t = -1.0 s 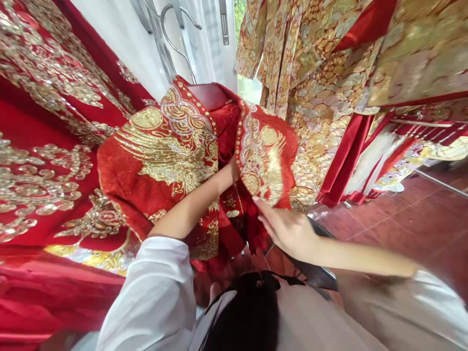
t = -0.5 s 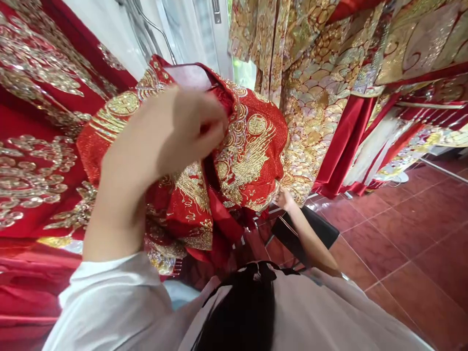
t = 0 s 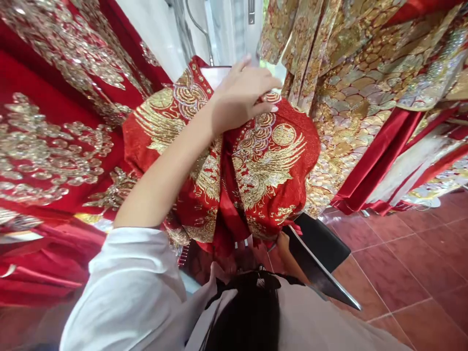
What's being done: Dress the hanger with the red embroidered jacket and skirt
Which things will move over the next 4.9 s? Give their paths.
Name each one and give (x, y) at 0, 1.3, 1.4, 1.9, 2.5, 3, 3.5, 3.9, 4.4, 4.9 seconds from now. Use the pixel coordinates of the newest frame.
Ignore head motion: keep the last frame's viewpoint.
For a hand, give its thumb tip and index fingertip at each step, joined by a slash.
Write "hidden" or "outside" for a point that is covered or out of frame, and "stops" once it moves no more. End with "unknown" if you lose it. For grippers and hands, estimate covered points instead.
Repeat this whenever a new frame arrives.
red jacket with gold phoenix embroidery: (223, 161) (229, 165) (227, 165) (233, 166) (234, 169) (232, 167) (234, 164) (233, 165) (237, 157) (233, 157)
right hand: (276, 220)/(279, 213) (251, 51)/(274, 76) (250, 56)/(269, 78) (288, 100)/(282, 112) (290, 108)/(285, 114) (248, 174)/(263, 155) (251, 170)/(251, 157) (253, 188)/(257, 196) (240, 180)/(245, 185) (220, 154)/(231, 168)

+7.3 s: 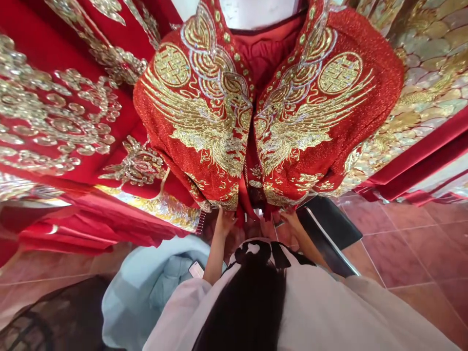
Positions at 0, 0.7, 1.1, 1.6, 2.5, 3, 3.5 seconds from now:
left hand: (222, 205)/(227, 210) (244, 216)/(238, 215) (254, 219)/(240, 219) (248, 216)/(238, 215) (255, 211)/(251, 209) stops
right hand: (279, 211)/(281, 210) (274, 211)/(275, 209) (269, 215)/(271, 207) (261, 218)/(263, 210) (260, 216)/(263, 207) stops

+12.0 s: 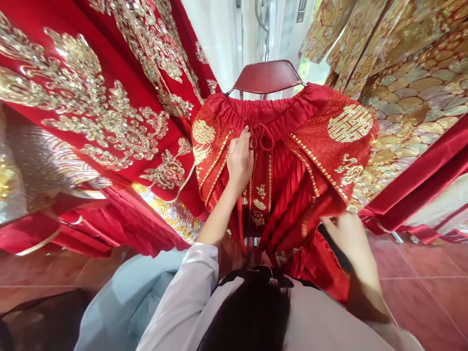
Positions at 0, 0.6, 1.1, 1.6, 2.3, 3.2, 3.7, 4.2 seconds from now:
red pleated skirt with gold trim: (278, 175) (269, 176) (268, 186) (272, 182) (274, 181) (270, 184) (268, 181) (263, 184)
left hand: (246, 146)/(251, 134) (241, 190)/(245, 185) (263, 172)/(268, 159) (259, 174)/(260, 169) (257, 173)/(258, 180) (245, 169)/(251, 164) (220, 140)/(220, 129) (160, 111)/(158, 104)
right hand: (324, 215)/(325, 223) (285, 122)/(276, 121) (270, 160)/(266, 162) unknown

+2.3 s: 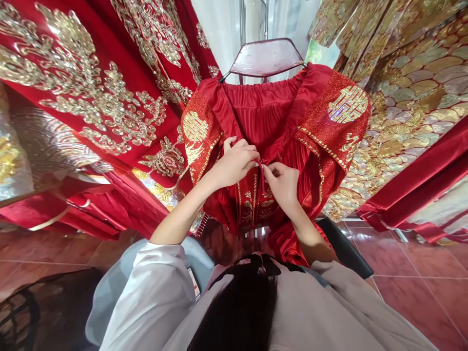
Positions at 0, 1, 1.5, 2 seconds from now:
red pleated skirt with gold trim: (272, 171) (267, 173) (265, 171) (260, 173)
left hand: (254, 162)/(255, 169) (240, 155)/(246, 151) (217, 127)/(217, 116) (157, 95)/(155, 89)
right hand: (262, 166)/(262, 174) (295, 174)/(289, 175) (320, 116)/(314, 116) (356, 76)/(385, 66)

